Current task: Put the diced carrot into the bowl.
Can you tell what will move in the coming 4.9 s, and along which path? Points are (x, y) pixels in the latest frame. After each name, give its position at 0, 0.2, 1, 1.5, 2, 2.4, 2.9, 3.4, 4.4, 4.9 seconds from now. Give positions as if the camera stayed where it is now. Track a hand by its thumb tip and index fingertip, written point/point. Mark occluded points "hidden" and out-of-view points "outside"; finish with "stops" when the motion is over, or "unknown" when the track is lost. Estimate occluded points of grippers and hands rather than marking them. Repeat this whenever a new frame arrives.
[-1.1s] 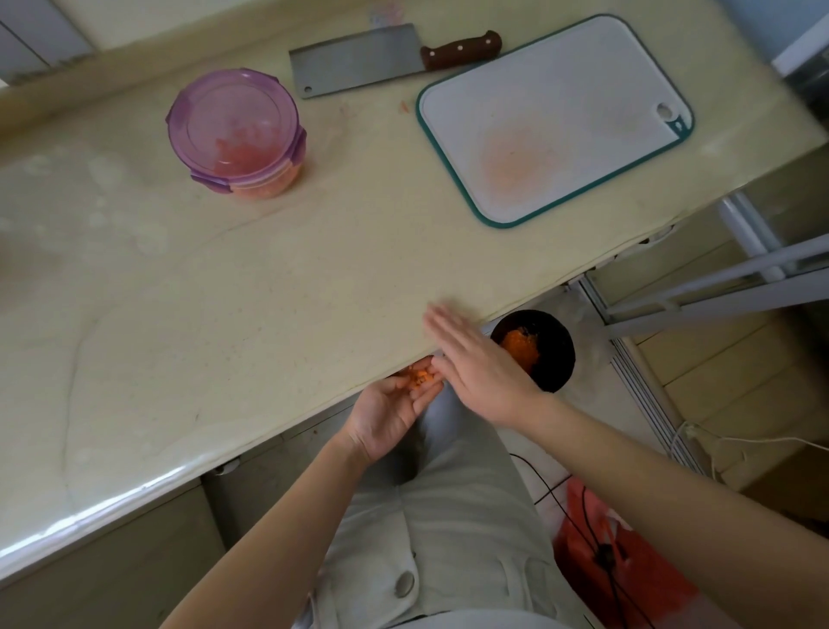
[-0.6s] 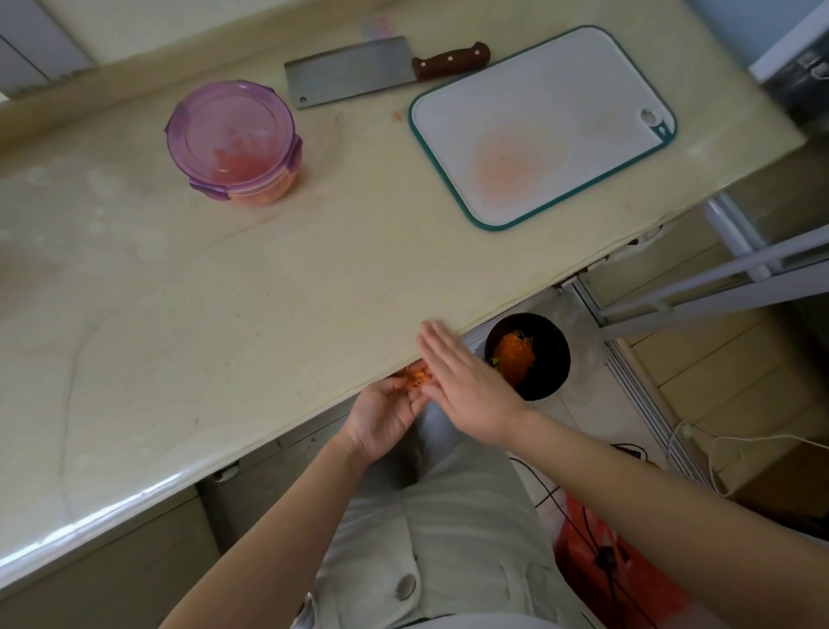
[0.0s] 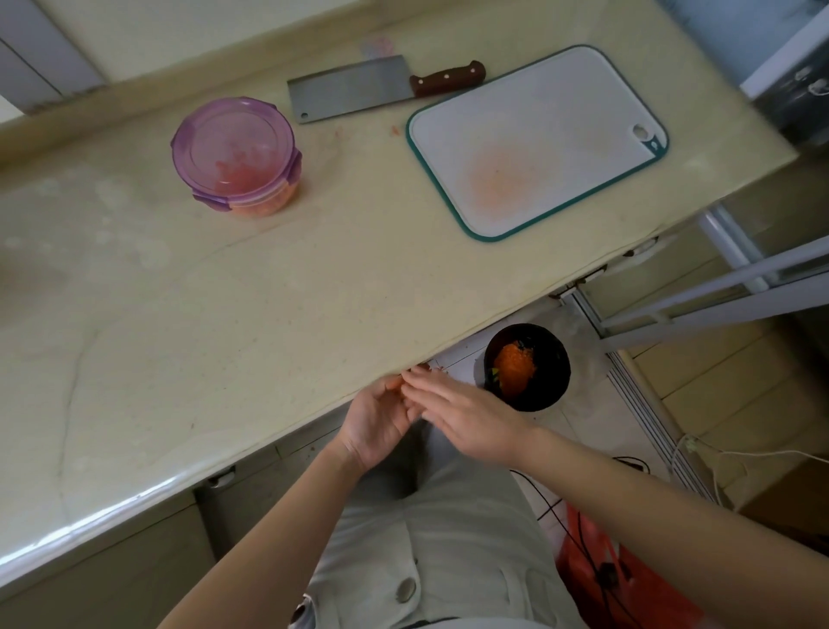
small bunch of orange carrot bits: (415, 383) (417, 382) (468, 335) (555, 302) (471, 368) (447, 374) hidden hidden hidden hidden
left hand: (405, 375)/(427, 369) (401, 367)/(429, 363) (464, 326)/(492, 318) (543, 282)/(572, 292) (463, 372)/(481, 352) (454, 366)/(466, 353) (401, 339)/(456, 350) (387, 348)/(445, 359) (552, 308)/(574, 317) (650, 329)/(631, 311)
right hand: (425, 407)/(408, 381) (444, 375)/(423, 350) (595, 251)/(594, 217) (636, 245)/(621, 210) (476, 319)/(430, 303) (481, 358)/(440, 358) (466, 402)/(431, 374) (447, 409)/(429, 398) (632, 237)/(628, 204) (657, 235)/(643, 205)

